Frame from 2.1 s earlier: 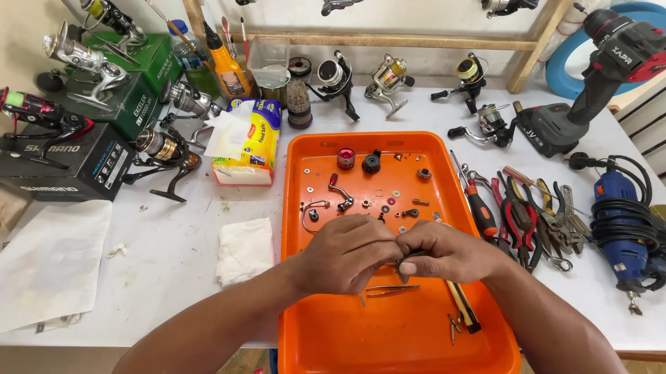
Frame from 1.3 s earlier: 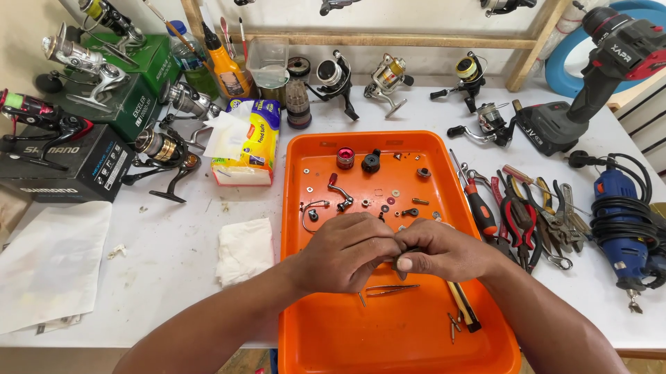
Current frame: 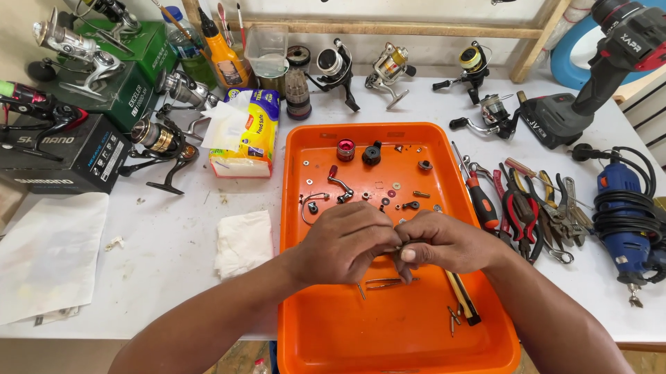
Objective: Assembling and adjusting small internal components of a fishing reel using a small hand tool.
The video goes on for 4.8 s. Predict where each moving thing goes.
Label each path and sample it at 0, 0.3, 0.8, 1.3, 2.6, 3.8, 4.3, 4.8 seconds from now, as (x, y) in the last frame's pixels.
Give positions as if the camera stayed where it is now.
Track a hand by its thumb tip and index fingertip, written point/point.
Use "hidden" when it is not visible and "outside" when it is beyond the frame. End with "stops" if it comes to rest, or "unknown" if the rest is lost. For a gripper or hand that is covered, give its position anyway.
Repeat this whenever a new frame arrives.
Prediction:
right hand: (402, 251)/(399, 272) (401, 251)/(394, 269) (403, 244)/(387, 259) (398, 249)/(399, 264) (397, 252)/(396, 269) (394, 252)/(399, 270) (397, 247)/(391, 266) (396, 250)/(402, 271)

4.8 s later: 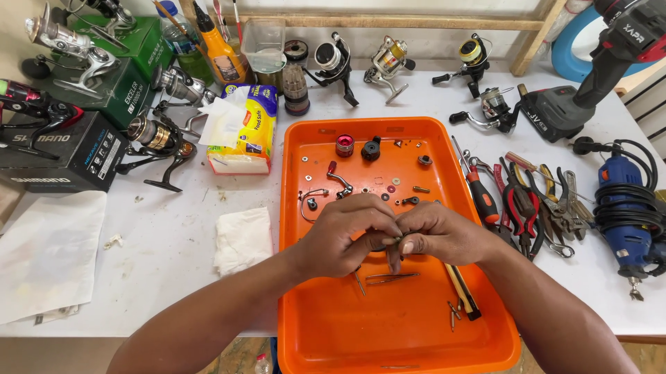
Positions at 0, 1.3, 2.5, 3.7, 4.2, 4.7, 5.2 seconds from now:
right hand: (396, 247)/(402, 267) (396, 240)/(402, 257) (399, 251)/(397, 265) (396, 262)/(405, 273) (397, 256)/(401, 271) (397, 257)/(396, 271) (393, 262)/(402, 271)

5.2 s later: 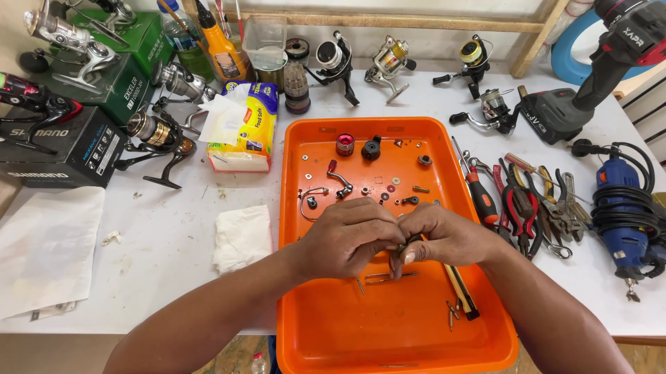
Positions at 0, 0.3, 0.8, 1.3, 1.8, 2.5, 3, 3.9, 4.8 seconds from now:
dark folded sandpaper piece: (398, 257) (398, 257) (396, 257) (402, 248) (409, 213) (421, 215) (407, 236) stops
tiny metal reel part: (401, 246) (402, 248) (401, 244) (401, 236) (398, 224) (398, 227) (399, 234) (400, 242) (398, 245)
left hand: (397, 238)/(401, 241) (398, 240)/(403, 243) (397, 239)/(400, 241) (394, 233)/(397, 231) (391, 221)/(395, 218) (394, 223)/(397, 223) (390, 226)/(394, 225) (394, 235)/(400, 235) (396, 239)/(401, 239)
right hand: (394, 260)/(403, 270) (394, 262)/(410, 269) (397, 253)/(404, 270) (404, 244)/(389, 255) (412, 211)/(401, 224) (403, 231)/(398, 222) (409, 232)/(403, 249) (405, 241)/(399, 254) (404, 245)/(407, 258)

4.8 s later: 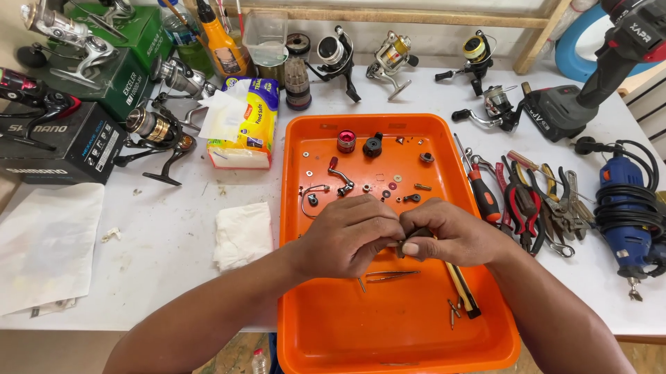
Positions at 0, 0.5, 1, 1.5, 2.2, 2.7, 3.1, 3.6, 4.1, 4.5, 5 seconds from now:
tiny metal reel part: (400, 243) (400, 243) (400, 242) (399, 236) (398, 230) (398, 232) (397, 227) (396, 222) (395, 225) (395, 227) (397, 230)
left hand: (398, 237)/(403, 237) (397, 236)/(399, 238) (397, 236)/(400, 237) (397, 235)/(402, 234) (396, 228)/(398, 225) (395, 224)/(398, 225) (396, 225)/(399, 226) (394, 216)/(395, 214) (399, 220)/(398, 219) (394, 221)/(395, 220) (400, 227)/(398, 225)
right hand: (405, 243)/(409, 256) (405, 243)/(407, 260) (403, 241)/(396, 256) (400, 242)/(395, 255) (405, 240)/(389, 249) (402, 236)/(393, 251) (399, 236)/(387, 248) (401, 227)/(389, 240) (401, 230)/(388, 241) (399, 229)/(388, 244) (399, 232)/(391, 249)

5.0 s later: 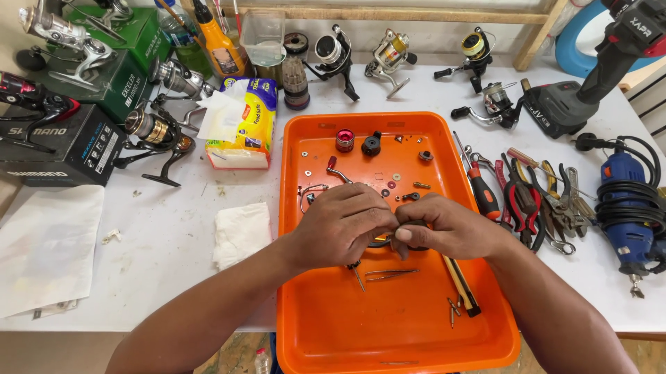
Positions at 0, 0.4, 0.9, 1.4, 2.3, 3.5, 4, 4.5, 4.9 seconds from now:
right hand: (397, 230)/(389, 248) (396, 231)/(385, 248) (395, 235)/(389, 254) (398, 239)/(391, 257) (394, 239)/(392, 258) (396, 242)/(396, 260) (396, 244)/(391, 259) (394, 240)/(391, 260) (395, 239)/(396, 261)

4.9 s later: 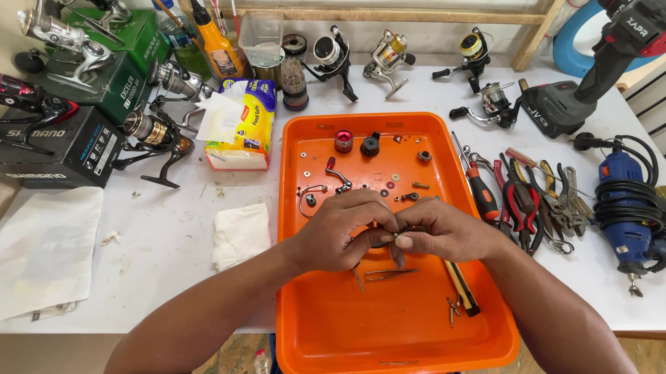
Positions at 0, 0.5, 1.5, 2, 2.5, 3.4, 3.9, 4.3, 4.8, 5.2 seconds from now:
dark folded sandpaper piece: (399, 245) (399, 244) (396, 248) (397, 244) (399, 242) (395, 243) (398, 233) (403, 223) (400, 237) (402, 236)
tiny metal reel part: (394, 236) (393, 236) (396, 232) (398, 232) (398, 234) (398, 230) (396, 220) (396, 219) (395, 227) hidden
left hand: (393, 231)/(393, 232) (395, 235)/(392, 234) (394, 229)/(395, 229) (394, 231)/(399, 227) (395, 230)/(400, 229) (395, 231)/(397, 225) (391, 220)/(394, 215) (389, 218)/(394, 215) (393, 220)/(391, 219) (395, 229)/(395, 227)
right hand: (394, 239)/(395, 261) (391, 238)/(385, 256) (396, 251)/(382, 256) (398, 246)/(389, 253) (393, 242)/(405, 263) (397, 242)/(391, 256) (398, 231)/(383, 231) (400, 224)/(391, 227) (398, 232)/(387, 234) (403, 239)/(399, 242)

